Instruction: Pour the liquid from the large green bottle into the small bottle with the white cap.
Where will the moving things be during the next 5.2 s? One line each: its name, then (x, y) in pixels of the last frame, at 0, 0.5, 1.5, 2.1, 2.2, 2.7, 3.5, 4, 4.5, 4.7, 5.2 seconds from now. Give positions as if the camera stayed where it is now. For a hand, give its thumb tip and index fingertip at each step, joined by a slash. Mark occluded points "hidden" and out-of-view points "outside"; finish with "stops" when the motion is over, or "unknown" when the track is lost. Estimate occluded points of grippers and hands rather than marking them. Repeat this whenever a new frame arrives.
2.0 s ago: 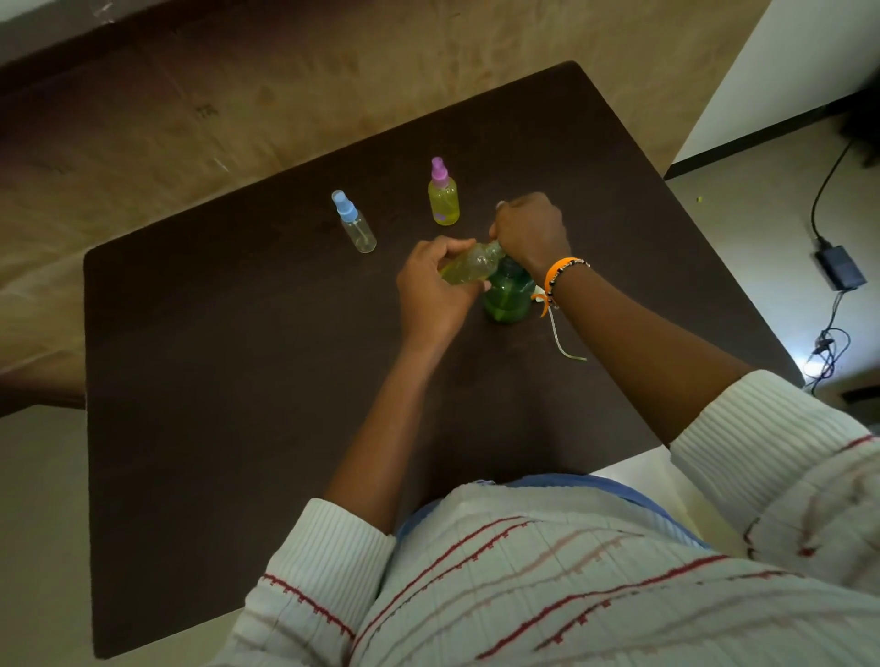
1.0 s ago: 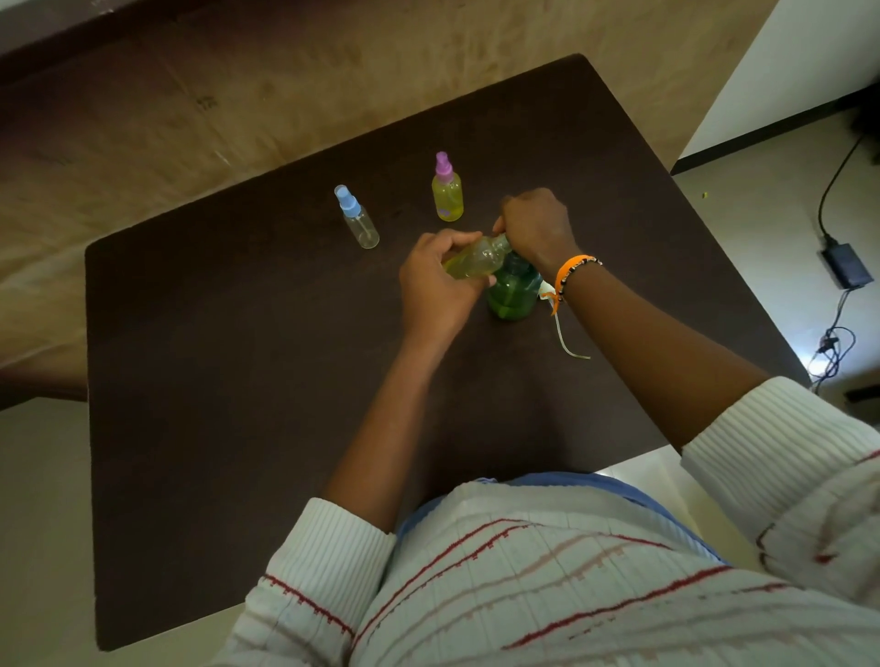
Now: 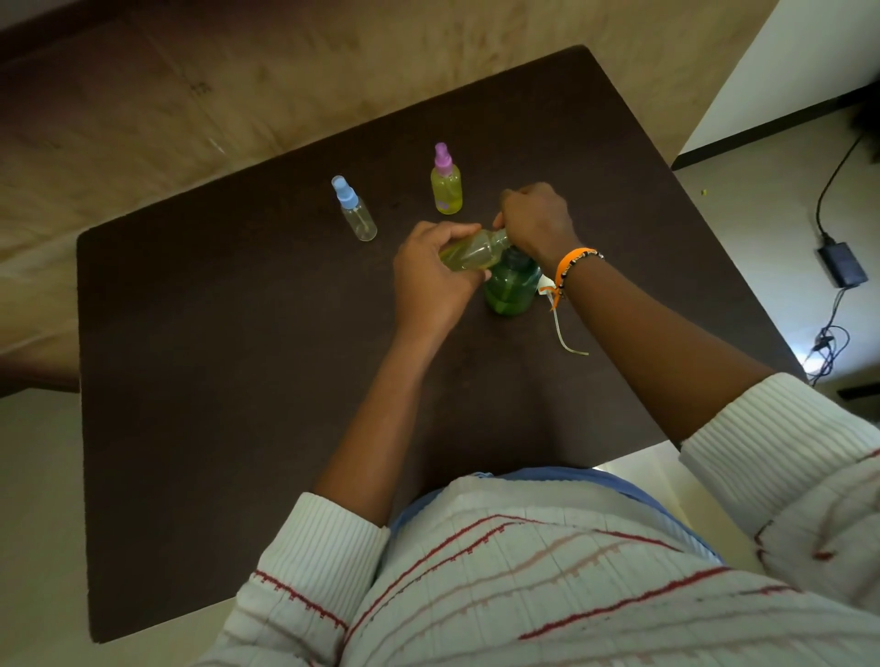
right hand: (500, 196)/(491, 216) (506, 198)/(493, 218) (501, 177)/(495, 211) (513, 180)/(499, 214) (498, 186)/(492, 221) (512, 192)/(496, 219) (498, 197)/(495, 218) (504, 177)/(500, 211) (511, 191)/(508, 211) stops

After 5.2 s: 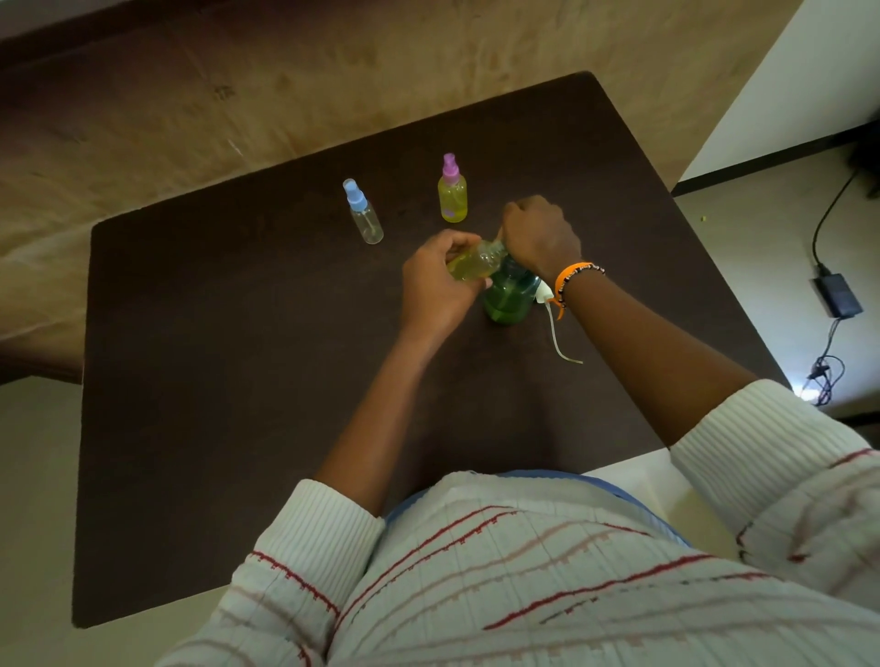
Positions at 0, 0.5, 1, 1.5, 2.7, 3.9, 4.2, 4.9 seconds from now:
right hand: (512, 205)/(509, 223) (516, 202)/(507, 222) (509, 208)/(503, 229) (511, 217)/(503, 232) (505, 213)/(498, 234) (508, 230)/(501, 235) (504, 220)/(504, 223) (507, 222)/(502, 228)

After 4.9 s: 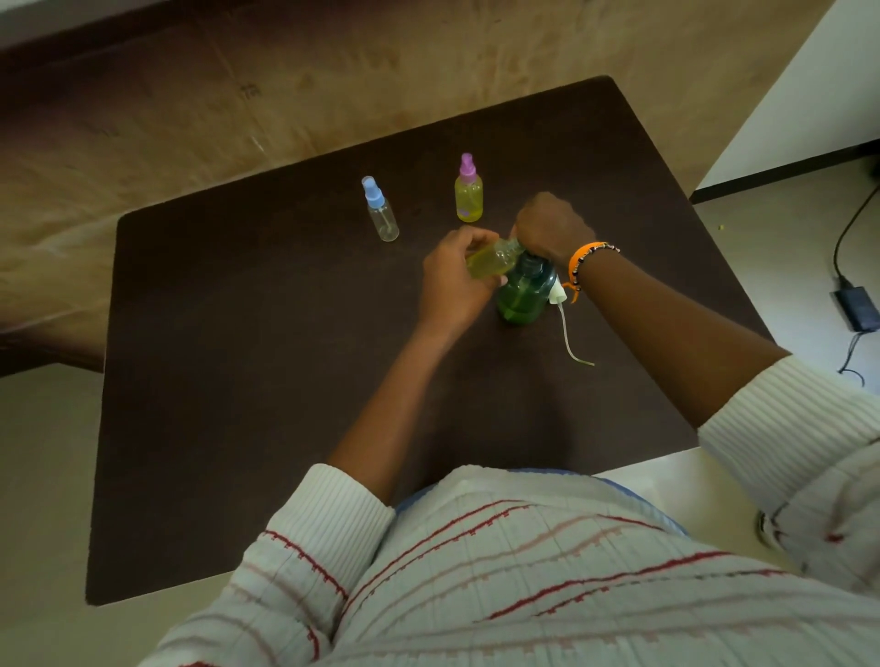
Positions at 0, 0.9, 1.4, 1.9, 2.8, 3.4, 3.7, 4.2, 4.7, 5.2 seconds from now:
right hand: (522, 222)/(517, 228) (518, 212)/(508, 236) (523, 228)/(512, 241) (515, 197)/(506, 233) (517, 204)/(512, 234) (533, 204)/(522, 220) (524, 207)/(518, 226) (526, 200)/(521, 222) (531, 200)/(516, 221) (528, 208)/(515, 226)

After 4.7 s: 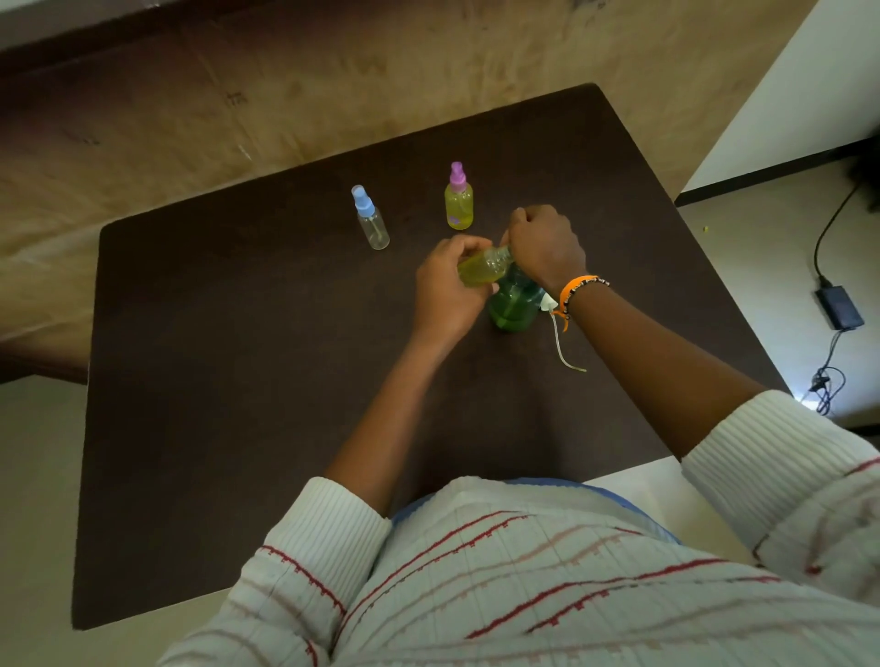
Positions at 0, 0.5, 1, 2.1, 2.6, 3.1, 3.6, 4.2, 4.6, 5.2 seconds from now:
right hand: (520, 208)/(506, 229) (518, 217)/(505, 234) (487, 217)/(488, 249) (508, 196)/(496, 244) (518, 199)/(525, 220) (514, 191)/(525, 218) (512, 184)/(525, 217) (509, 186)/(523, 222) (502, 180)/(505, 231) (505, 177)/(505, 226)

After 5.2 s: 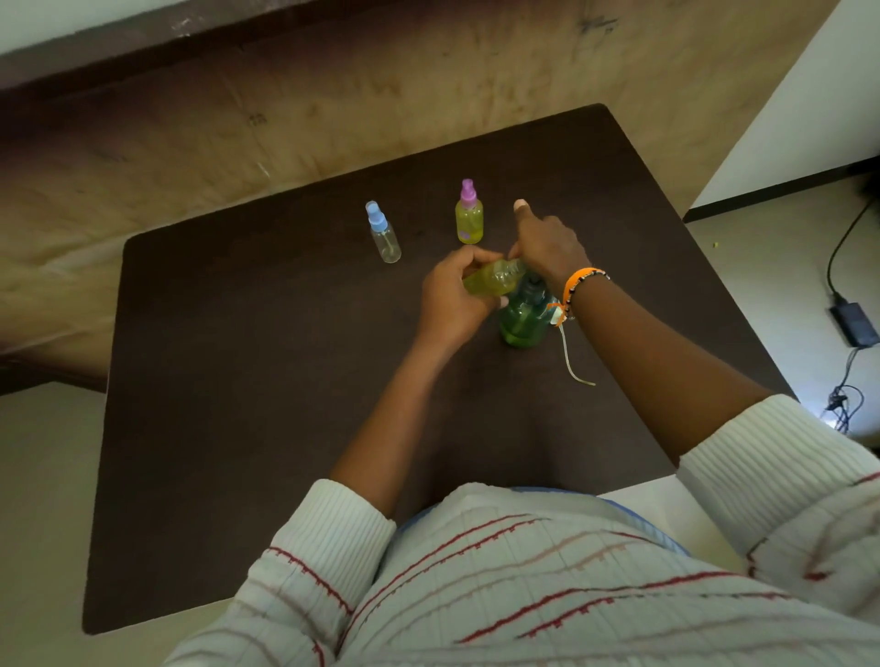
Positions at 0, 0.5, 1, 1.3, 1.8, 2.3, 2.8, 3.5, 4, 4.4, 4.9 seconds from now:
right hand: (515, 195)/(514, 241) (516, 211)/(524, 237) (512, 196)/(522, 233) (508, 191)/(493, 255) (517, 192)/(515, 237) (514, 193)/(521, 237) (511, 190)/(516, 239) (506, 193)/(522, 232) (508, 195)/(524, 235) (504, 189)/(513, 241) (503, 200)/(515, 224)

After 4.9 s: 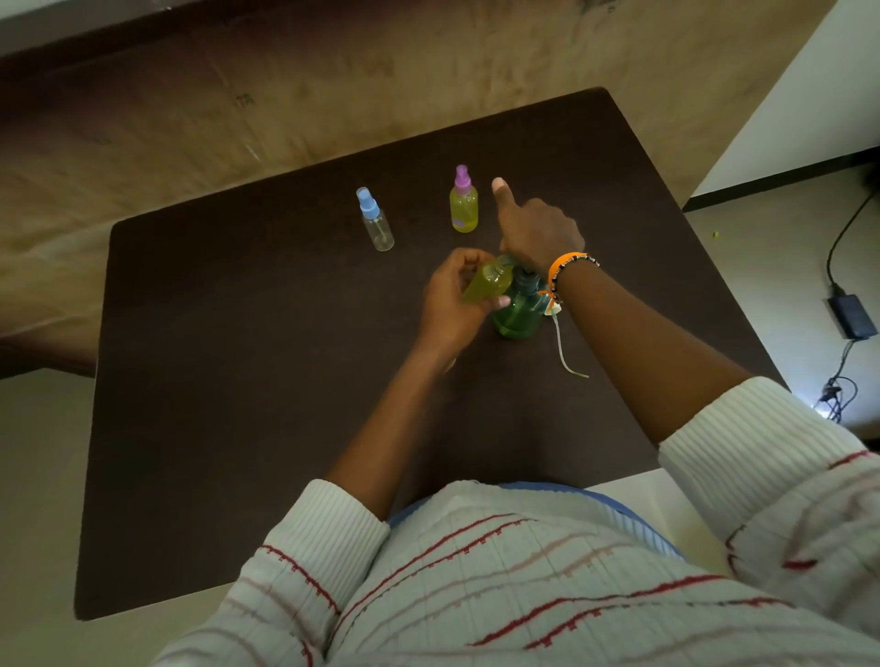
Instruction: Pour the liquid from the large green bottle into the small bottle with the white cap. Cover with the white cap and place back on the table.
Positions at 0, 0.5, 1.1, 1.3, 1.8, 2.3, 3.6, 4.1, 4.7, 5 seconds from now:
small clear bottle of yellow liquid: (488, 279) (490, 283) (488, 282) (485, 281) (474, 278) (457, 255) (457, 235) stops
white spray cap with dip tube: (551, 308) (551, 308) (551, 308) (551, 308) (554, 301) (584, 129) (456, 177) (448, 184) (457, 192) (452, 176)
left hand: (507, 302)/(491, 265) (509, 306)/(492, 268) (509, 305)/(491, 267) (505, 304)/(487, 265) (493, 297)/(476, 260) (481, 272)/(459, 234) (474, 242)/(458, 188) (470, 240)/(459, 186) stops
right hand: (497, 188)/(511, 212) (499, 181)/(520, 217) (501, 176)/(497, 239) (530, 174)/(497, 241) (547, 300)/(555, 299) (586, 150)/(578, 142) (465, 206)/(454, 182) (488, 203)/(451, 181) (432, 162)/(499, 175) (471, 195)/(442, 176)

